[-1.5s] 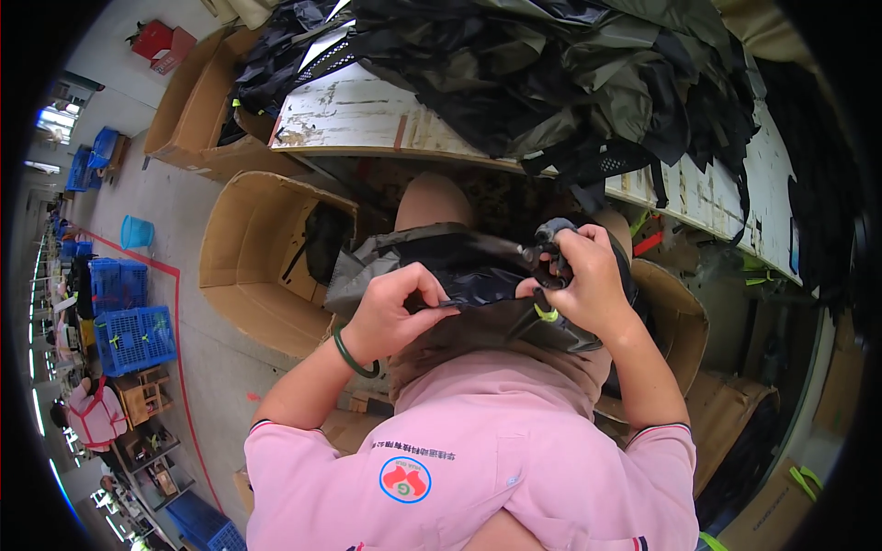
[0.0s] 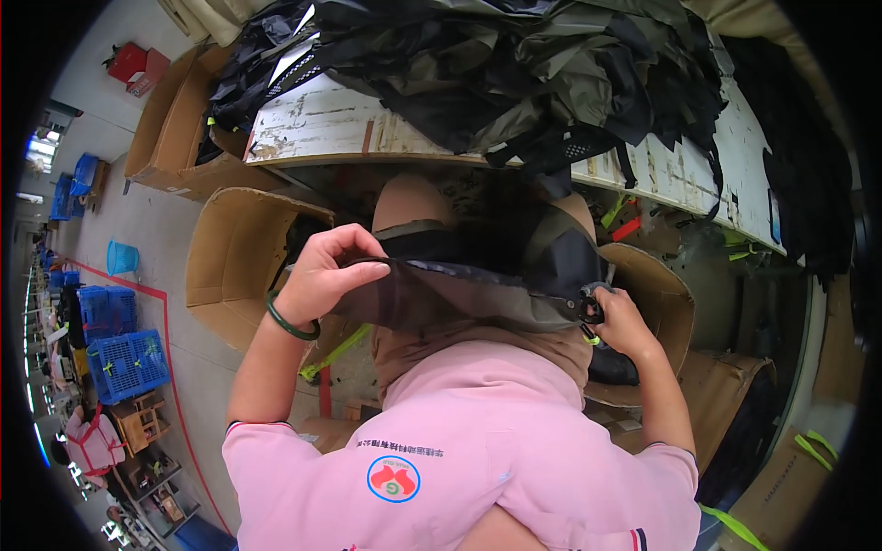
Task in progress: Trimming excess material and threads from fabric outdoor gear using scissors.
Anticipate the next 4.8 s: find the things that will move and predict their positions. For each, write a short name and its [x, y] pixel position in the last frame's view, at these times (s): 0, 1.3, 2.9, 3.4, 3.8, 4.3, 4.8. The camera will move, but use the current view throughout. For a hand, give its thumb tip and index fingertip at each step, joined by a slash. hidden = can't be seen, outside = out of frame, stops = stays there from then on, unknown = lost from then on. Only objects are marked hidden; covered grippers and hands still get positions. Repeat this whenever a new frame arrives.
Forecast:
black-handled scissors: [579, 304] [567, 285] [640, 68] [619, 4] [640, 18] [637, 319] [605, 292]
olive and black fabric piece: [469, 289] [468, 238] [274, 284] [311, 257] stops
olive and black fabric piece: hidden hidden outside outside outside [562, 194] [501, 303]
left hand: [385, 272]/[380, 262] [530, 297]/[536, 288] [190, 313]/[181, 307] [390, 70]/[383, 46] outside [378, 305]/[399, 297] [443, 283]/[446, 269]
right hand: [593, 323]/[597, 308] [557, 301]/[573, 292] [628, 82]/[649, 75] [626, 20]/[634, 8] [657, 44]/[663, 31] [642, 339]/[646, 323] [596, 305]/[606, 295]

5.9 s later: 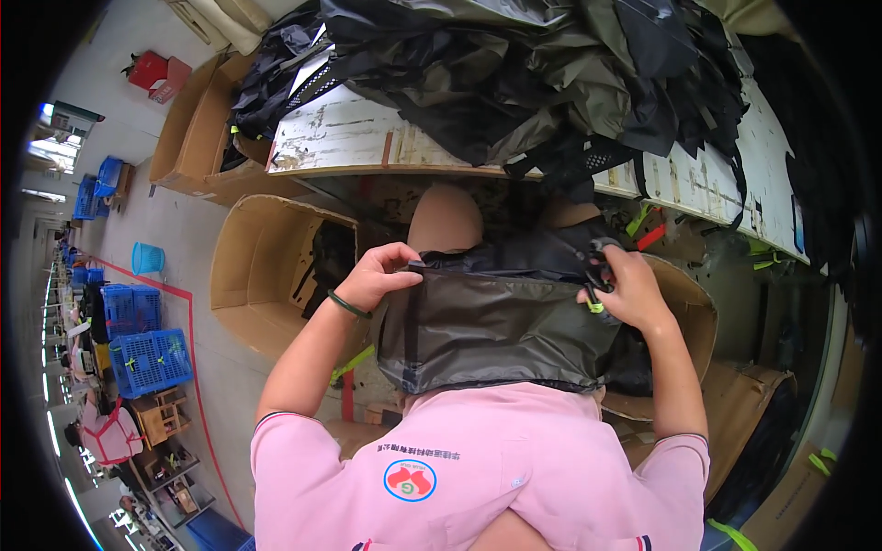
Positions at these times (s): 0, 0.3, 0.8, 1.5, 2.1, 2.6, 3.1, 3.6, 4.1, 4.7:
black-handled scissors: [590, 263] [500, 273] [483, 277] [609, 278] [619, 302] [623, 308] [623, 312] [623, 359] [623, 356] [625, 370]
olive and black fabric piece: [496, 317] [479, 329] [472, 330] [504, 316] [552, 337] [551, 338] [556, 341] [585, 299] [576, 305] [572, 305]
left hand: [420, 280]/[419, 266] [430, 286]/[430, 273] [436, 294]/[434, 280] [394, 259]/[394, 244] [574, 316]/[574, 310] [576, 313]/[575, 308] [576, 316]/[574, 311] [567, 374]/[572, 357] [571, 376]/[571, 369] [571, 375]/[574, 371]
right hand: [582, 301]/[604, 271] [519, 313]/[541, 268] [504, 314]/[527, 271] [598, 302]/[609, 290] [624, 336]/[650, 307] [636, 341]/[663, 313] [635, 345]/[662, 318] [615, 380]/[626, 364] [608, 379]/[618, 367] [644, 387]/[656, 377]

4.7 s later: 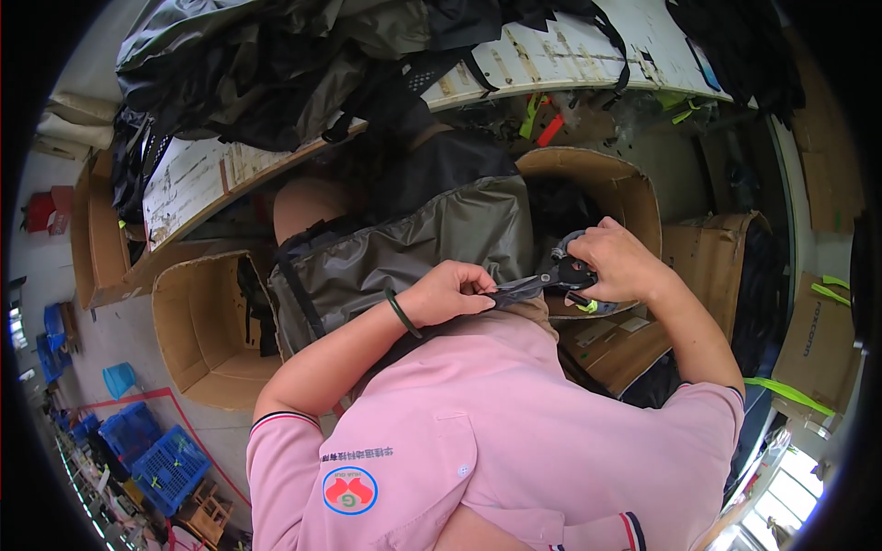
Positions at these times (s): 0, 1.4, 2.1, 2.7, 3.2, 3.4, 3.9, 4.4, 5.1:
black-handled scissors: [551, 278] [531, 282] [531, 254] outside [598, 60] [663, 207] [614, 215] [538, 180] [378, 238]
olive and black fabric piece: [407, 248] [378, 286] [341, 280] [218, 320] stops
olive and black fabric piece: hidden hidden hidden outside [208, 3] [366, 117] [438, 254] [417, 256] [382, 283]
left hand: [493, 307]/[495, 301] [329, 337]/[324, 302] [290, 346]/[294, 335] [182, 303]/[173, 293] [186, 24]/outside [297, 77]/[305, 54] [277, 277]/[272, 274] [313, 280]/[310, 260] [334, 285]/[334, 268]
right hand: [582, 288]/[590, 272] [535, 309]/[537, 288] [530, 282]/[535, 262] outside [564, 97]/[575, 74] [621, 226]/[642, 211] [606, 238]/[603, 223] [530, 211]/[549, 181] [415, 270]/[423, 211]

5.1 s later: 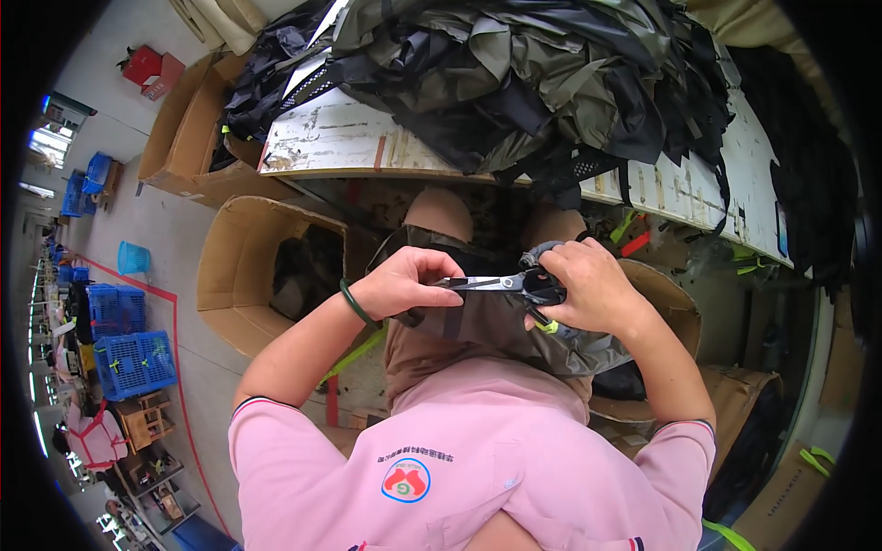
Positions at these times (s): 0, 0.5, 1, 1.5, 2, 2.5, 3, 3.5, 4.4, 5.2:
black-handled scissors: [513, 282] [608, 303] [609, 294] [649, 278] [596, 303] [590, 283] [637, 47] [694, 120] [593, 310] [650, 289]
olive and black fabric piece: [496, 320] [487, 293] [489, 261] [484, 252] [518, 286] [501, 304] [287, 302] [312, 279] stops
olive and black fabric piece: hidden hidden hidden hidden hidden hidden outside outside [519, 308] [528, 314]
left hand: [458, 302]/[462, 288] [418, 250]/[422, 238] [432, 211]/[424, 194] [542, 311]/[553, 289] [518, 302]/[533, 293] [452, 294]/[464, 290] [275, 277]/[272, 271] [373, 7]/[346, 4] [425, 291]/[428, 277] [418, 295]/[419, 284]
right hand: [531, 321]/[558, 278] [587, 340]/[611, 313] [599, 307]/[610, 299] [630, 303]/[641, 292] [599, 318]/[598, 296] [577, 299]/[594, 288] [633, 61]/[655, 56] [669, 132]/[692, 127] [597, 323]/[602, 309] [630, 301]/[643, 297]

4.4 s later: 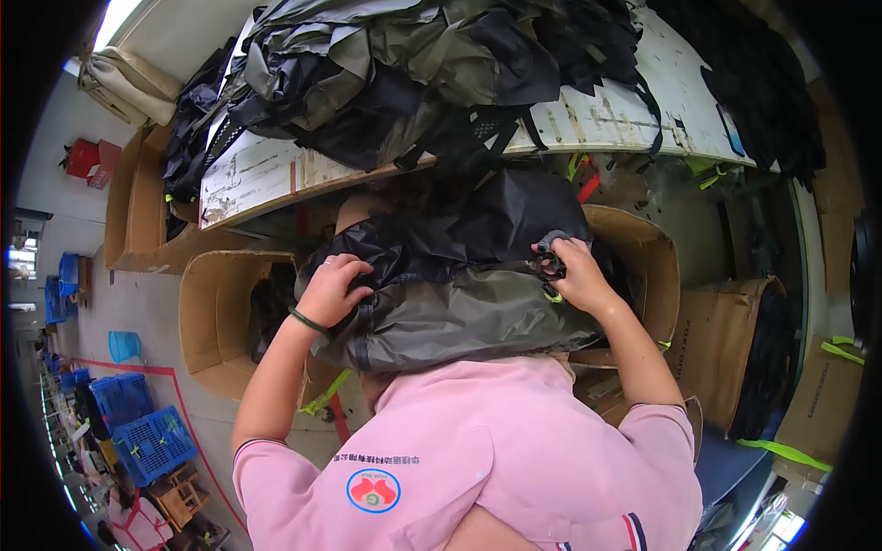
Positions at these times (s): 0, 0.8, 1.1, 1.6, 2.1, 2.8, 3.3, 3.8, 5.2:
black-handled scissors: [543, 263] [596, 225] [588, 233] [530, 234] [427, 259] [441, 253] [558, 288] [556, 283] [541, 138]
olive and black fabric piece: [462, 282] [471, 287] [466, 296] [444, 298] [420, 309] [420, 309] [408, 250] [441, 252] [251, 377]
left hand: [370, 292]/[369, 278] [366, 298]/[363, 287] [340, 285]/[326, 276] [359, 296]/[354, 263] [368, 302]/[367, 264] [369, 305]/[372, 261] [333, 192]/[334, 168] [357, 279]/[347, 266] [210, 368]/[203, 360]
right hand: [551, 275]/[551, 259] [578, 244]/[592, 236] [576, 250]/[586, 240] [523, 262]/[540, 227] [455, 287]/[464, 242] [460, 281]/[478, 244] [557, 313]/[567, 289] [554, 302]/[562, 286] [534, 170]/[553, 156]

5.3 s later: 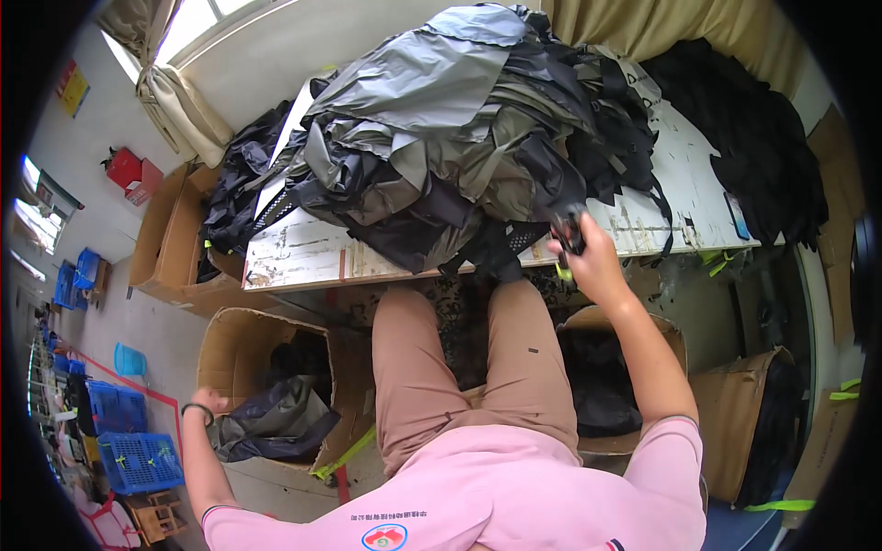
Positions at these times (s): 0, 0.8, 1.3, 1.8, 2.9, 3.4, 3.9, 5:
black-handled scissors: [565, 234] [597, 262] [642, 401] [557, 340] [550, 305] [441, 330] [437, 334] [560, 396]
olive and black fabric piece: [420, 83] [397, 154] [492, 369] [482, 375] [458, 378] [434, 381] [432, 382] [465, 370]
left hand: [235, 393]/[229, 385] [355, 340]/[359, 309] [387, 369]/[389, 357] [406, 327]/[405, 318] [357, 347]/[354, 331] [389, 355]/[391, 339] [393, 362]/[396, 344] [393, 418]/[386, 387]
right hand: [554, 255]/[571, 241] [579, 297]/[579, 274] [643, 422]/[646, 408] [561, 352]/[564, 334] [545, 331]/[563, 311] [463, 356]/[468, 316] [457, 362]/[469, 325] [557, 411]/[565, 397]

